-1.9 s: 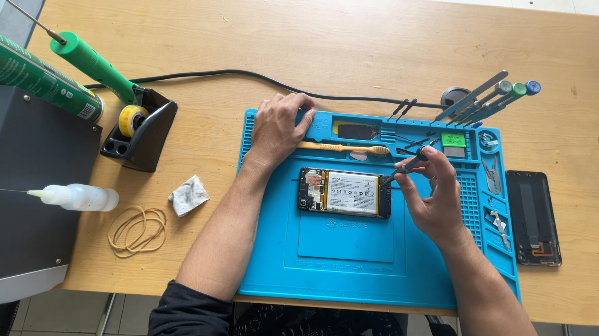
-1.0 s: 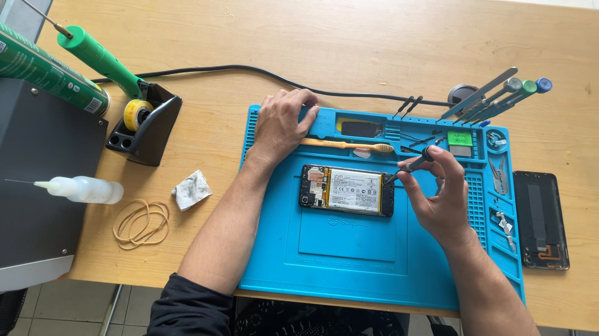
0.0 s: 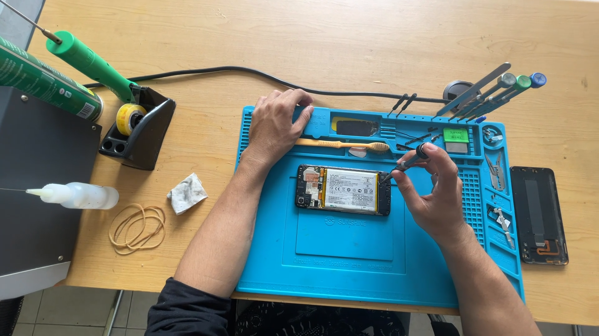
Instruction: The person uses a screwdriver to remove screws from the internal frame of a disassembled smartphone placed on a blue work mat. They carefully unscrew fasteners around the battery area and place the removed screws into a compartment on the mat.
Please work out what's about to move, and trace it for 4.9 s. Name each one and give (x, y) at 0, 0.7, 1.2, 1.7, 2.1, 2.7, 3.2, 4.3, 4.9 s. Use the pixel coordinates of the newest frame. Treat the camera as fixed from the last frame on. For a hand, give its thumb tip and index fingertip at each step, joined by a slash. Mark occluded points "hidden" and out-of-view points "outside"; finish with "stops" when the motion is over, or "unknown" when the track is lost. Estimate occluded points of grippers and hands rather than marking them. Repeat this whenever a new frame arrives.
dark gray precision screwdriver: (405, 163) (405, 164) (406, 166) (397, 154) (402, 161) (403, 162) stops
right hand: (396, 176)/(427, 144) (396, 177)/(429, 144) (395, 177)/(426, 148) (387, 162)/(405, 134) (387, 174)/(412, 150) (389, 174)/(415, 150) (389, 174)/(418, 150) (397, 171)/(424, 148) (394, 171)/(424, 147)

